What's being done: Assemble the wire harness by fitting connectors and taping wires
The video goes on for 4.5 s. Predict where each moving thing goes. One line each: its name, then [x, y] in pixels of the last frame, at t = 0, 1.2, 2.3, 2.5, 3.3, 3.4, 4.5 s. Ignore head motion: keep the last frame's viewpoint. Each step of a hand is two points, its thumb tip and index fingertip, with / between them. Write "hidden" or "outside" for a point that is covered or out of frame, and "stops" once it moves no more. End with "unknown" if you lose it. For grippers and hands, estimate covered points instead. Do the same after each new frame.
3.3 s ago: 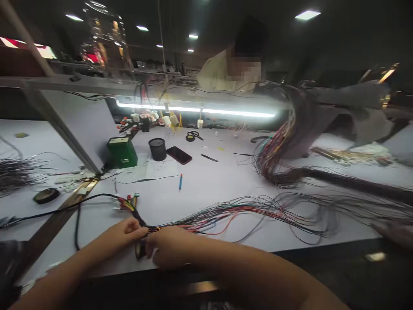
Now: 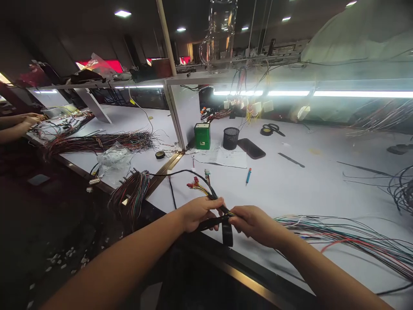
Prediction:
multicolored wire harness: [228, 214] [227, 209] [235, 220] [235, 223] [232, 237] [232, 237] [235, 233]
black tape roll: [227, 234] [236, 219] [222, 228] [222, 224] [222, 212] [224, 208] [228, 250]
left hand: [224, 199]/[224, 211] [232, 204]/[226, 204] [231, 211]/[223, 211] unknown
right hand: [229, 219]/[233, 228] [237, 217]/[223, 212] [226, 243]/[212, 238] [212, 210]/[201, 208] [217, 208]/[219, 205] [217, 203]/[220, 200] [235, 231]/[224, 221]

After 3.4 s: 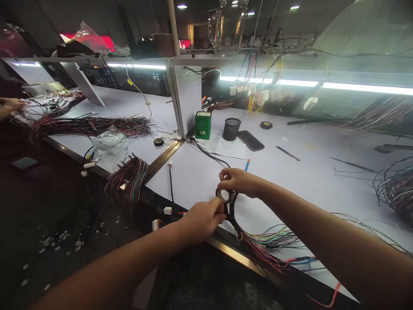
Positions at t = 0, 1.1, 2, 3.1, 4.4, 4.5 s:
multicolored wire harness: [232, 220] [236, 216] [238, 209] [242, 208] [239, 208] [239, 211]
black tape roll: [225, 194] [229, 231] [226, 191] [233, 221] [239, 222] [235, 225]
left hand: [224, 215]/[222, 216] [227, 217]/[231, 205] [234, 197]/[232, 196] [240, 209]/[230, 200] [235, 202]/[229, 209] [237, 200]/[230, 210]
right hand: [219, 188]/[220, 186] [236, 214]/[225, 205] [240, 197]/[233, 197] [244, 237]/[233, 224] [243, 231]/[232, 224] [246, 240]/[235, 232]

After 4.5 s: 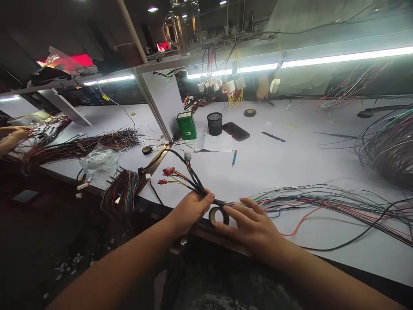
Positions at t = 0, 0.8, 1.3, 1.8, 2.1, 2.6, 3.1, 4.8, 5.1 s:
multicolored wire harness: [221, 203] [229, 211] [229, 210] [230, 209] [225, 208] [226, 210] [229, 214] [238, 222] [238, 224]
black tape roll: [218, 217] [219, 213] [224, 196] [221, 222] [218, 217] [220, 218] [228, 228] [226, 234] [223, 231]
left hand: [216, 193]/[213, 203] [223, 229]/[223, 209] [221, 212]/[217, 207] [229, 214]/[226, 207] [225, 214]/[218, 209] [224, 216]/[226, 212] [228, 224]/[220, 216] [233, 229]/[226, 226] [230, 228]/[229, 220]
right hand: [231, 229]/[218, 223] [231, 218]/[225, 208] [226, 191]/[228, 184] [238, 231]/[228, 232] [235, 214]/[221, 200] [241, 216]/[232, 214] unknown

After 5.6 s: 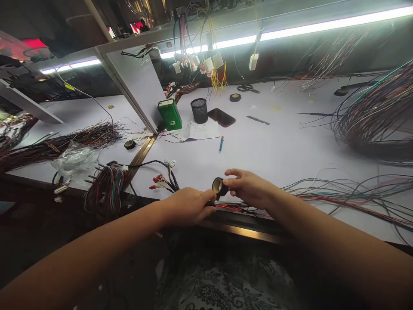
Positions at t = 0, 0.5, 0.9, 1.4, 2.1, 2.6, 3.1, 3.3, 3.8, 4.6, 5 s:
multicolored wire harness: [225, 206] [229, 200] [234, 202] [229, 204] [238, 213] [222, 203] [234, 203] [234, 206] [235, 204] [232, 199] [251, 202]
black tape roll: [219, 187] [223, 211] [222, 212] [221, 214] [228, 215] [233, 215] [228, 214] [230, 218] [229, 221] [249, 207] [244, 220]
left hand: [214, 209]/[213, 200] [222, 201]/[221, 201] [233, 210]/[229, 201] [225, 211]/[220, 208] [230, 219]/[227, 211] [219, 203]/[221, 195] [232, 207]/[231, 207] [232, 212]/[224, 206] [238, 216]/[223, 209] [228, 204]/[230, 195] [244, 203]/[246, 199]
right hand: [225, 183]/[226, 175] [232, 228]/[227, 232] [245, 211]/[233, 197] [229, 213]/[238, 214] [229, 214]/[214, 206] [238, 220]/[226, 222] [243, 212]/[235, 203] [241, 214]/[241, 212] [237, 209]/[244, 213] [253, 207]/[241, 204] [261, 226]/[252, 219]

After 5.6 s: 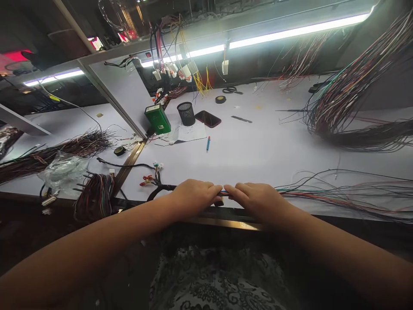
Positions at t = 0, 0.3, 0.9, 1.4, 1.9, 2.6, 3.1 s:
multicolored wire harness: [224, 193] [226, 194] [228, 192] [232, 199] [233, 190] [235, 188] [243, 187]
black tape roll: [219, 201] [218, 200] [216, 200] [219, 197] [223, 195] [237, 170] [232, 198]
left hand: [220, 200]/[218, 192] [220, 199]/[220, 191] [219, 200]/[220, 191] [218, 205]/[216, 197] [220, 190]/[224, 192] [225, 188]/[221, 189] [235, 187]/[229, 187]
right hand: [241, 198]/[227, 191] [233, 199]/[236, 197] [238, 197]/[244, 198] [224, 197]/[213, 199] [230, 222]/[221, 224] [246, 169]/[251, 164] [245, 212]/[234, 211]

